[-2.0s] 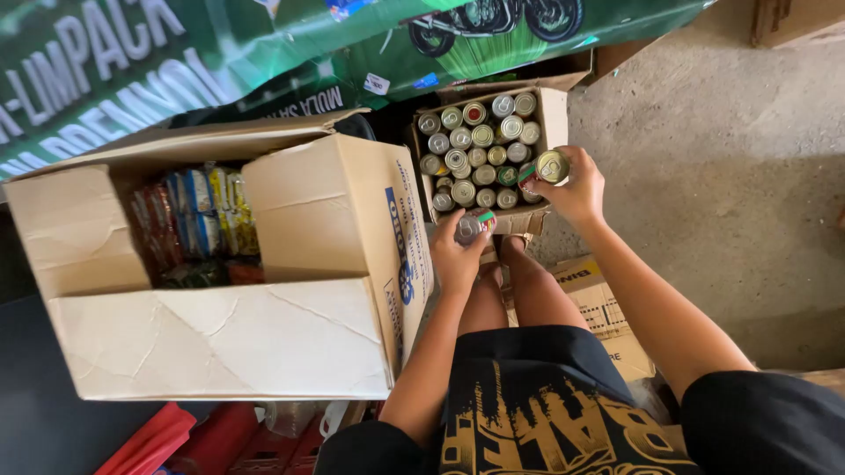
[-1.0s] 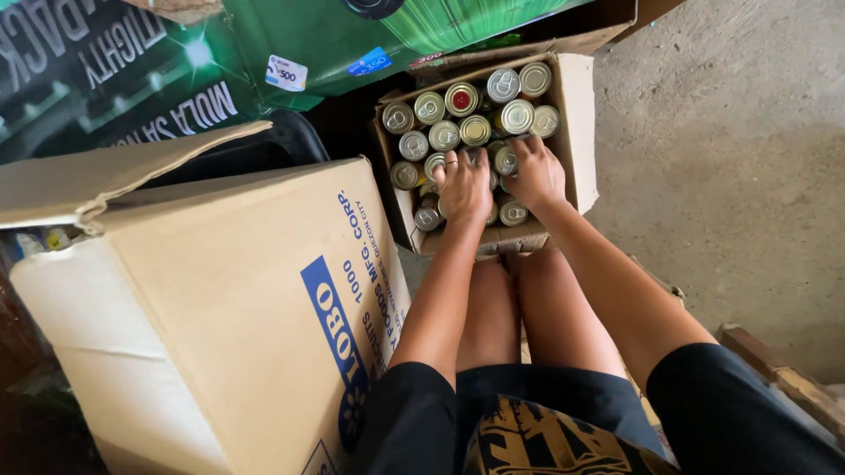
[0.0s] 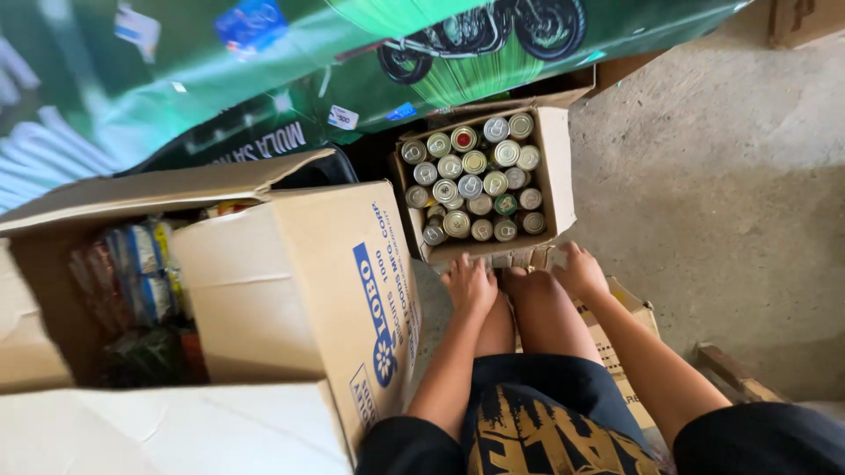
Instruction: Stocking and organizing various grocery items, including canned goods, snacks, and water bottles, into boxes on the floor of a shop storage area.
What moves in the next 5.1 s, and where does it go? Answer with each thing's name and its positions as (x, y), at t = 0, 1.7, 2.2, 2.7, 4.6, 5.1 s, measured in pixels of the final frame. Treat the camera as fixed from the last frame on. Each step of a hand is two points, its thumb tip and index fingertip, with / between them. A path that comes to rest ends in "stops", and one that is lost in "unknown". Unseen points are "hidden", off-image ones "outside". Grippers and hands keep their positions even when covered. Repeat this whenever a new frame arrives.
yellow-label can: hidden hidden hidden hidden (329, 314) (355, 323)
left hand: (490, 275)/(480, 260) (480, 303)/(469, 287) (477, 300)/(467, 286) (486, 287)/(481, 269) (351, 279)/(340, 232) (370, 289)/(356, 243)

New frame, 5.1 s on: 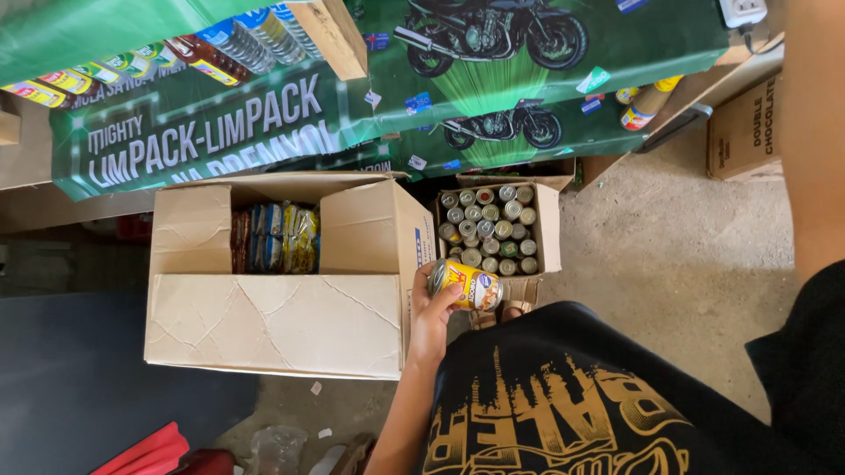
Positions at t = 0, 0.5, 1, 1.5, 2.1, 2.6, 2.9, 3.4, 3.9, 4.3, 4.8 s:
yellow-label can: (466, 285) (465, 274) (492, 263) (519, 258) (523, 236) (516, 237) stops
yellow-label can: hidden (692, 102) (603, 277) (593, 323) (574, 332) (566, 328) (550, 322) (525, 271) (525, 253) (523, 249) (529, 262)
left hand: (454, 287)/(443, 264) (479, 284)/(456, 257) (504, 273)/(486, 247) (527, 268)/(518, 243) (525, 247)/(524, 224) (520, 252)/(523, 229) (558, 323)/(556, 302) (533, 279)/(534, 255) (528, 250)/(535, 243) (522, 259)/(533, 239) (485, 317)/(472, 300)

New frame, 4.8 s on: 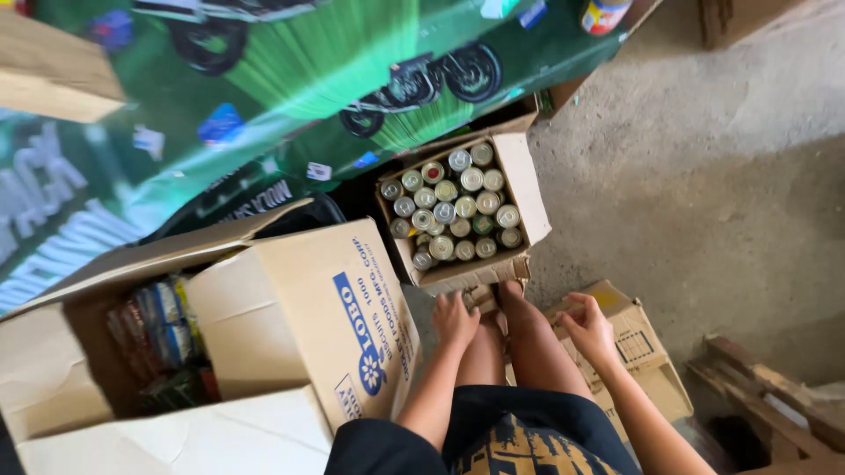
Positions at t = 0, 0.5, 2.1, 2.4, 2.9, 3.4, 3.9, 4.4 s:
green-label pull-tab can: hidden hidden hidden outside (516, 207) (510, 288) (491, 262) (485, 242)
left hand: (477, 307)/(457, 289) (468, 338)/(455, 331) (466, 300)/(457, 289) (467, 300)/(462, 284) (496, 297)/(461, 233) (509, 329)/(484, 281) (499, 277)/(477, 248) (496, 247)/(484, 220)
right hand: (559, 314)/(570, 296) (567, 299)/(573, 282) unknown

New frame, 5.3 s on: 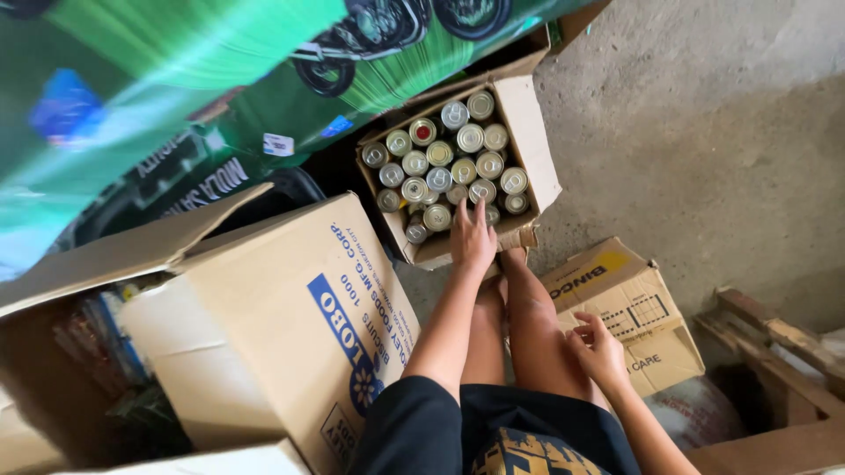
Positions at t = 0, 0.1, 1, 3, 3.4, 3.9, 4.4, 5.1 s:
left hand: (491, 229)/(478, 197) (490, 240)/(478, 210) (468, 330)/(459, 320) (448, 311)/(441, 285) outside/(184, 230) unknown
right hand: (569, 334)/(578, 315) (571, 334)/(579, 315) (581, 275)/(584, 257) unknown

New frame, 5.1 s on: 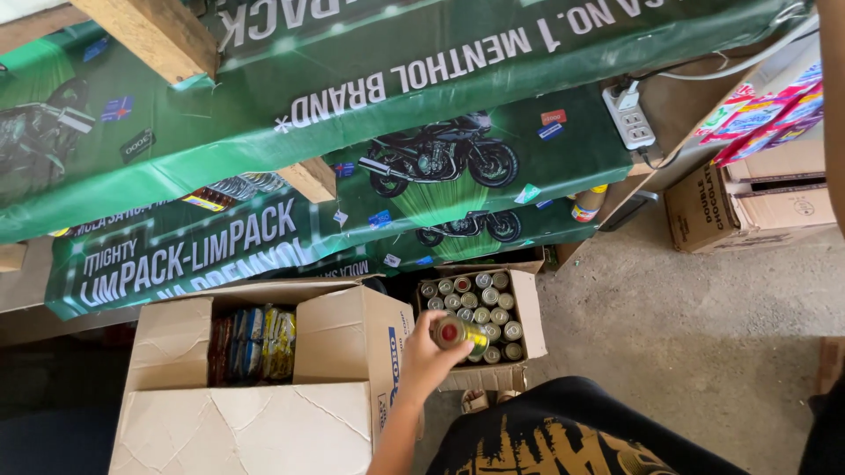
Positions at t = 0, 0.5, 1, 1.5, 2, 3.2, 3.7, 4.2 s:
shiny gold can with red spot on lid: (458, 335) (443, 370) (439, 374) (449, 373) (472, 348) (472, 320) stops
orange and dark label can: hidden hidden hidden (578, 318) (564, 393) (548, 410) (506, 394) (444, 331)
left hand: (473, 345)/(451, 321) (454, 379)/(430, 357) (448, 384)/(428, 360) (457, 383)/(442, 355) (475, 355)/(466, 330) (488, 341)/(477, 323) (516, 406)/(510, 383) (452, 346)/(443, 325)

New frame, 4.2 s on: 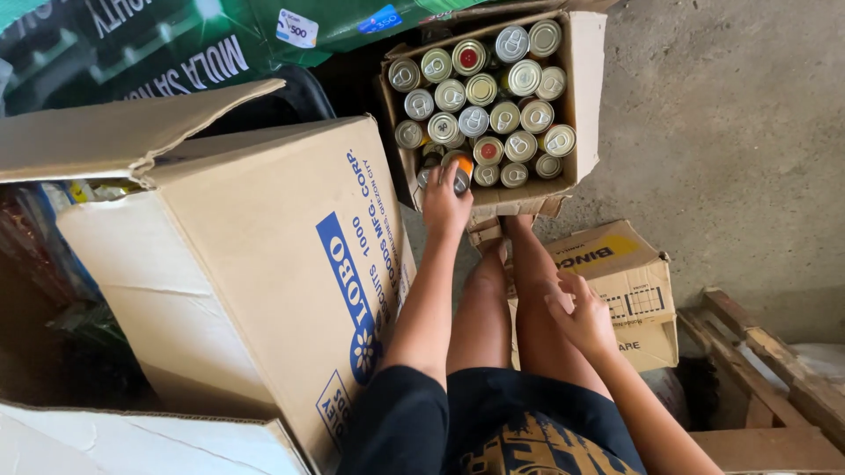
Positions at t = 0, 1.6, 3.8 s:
orange and dark label can: (457, 172) (478, 201) (478, 201)
left hand: (468, 193)/(455, 161) (489, 284)/(480, 269) (588, 367)/(555, 257)
right hand: (549, 296)/(562, 272) (596, 310)/(604, 289) unknown

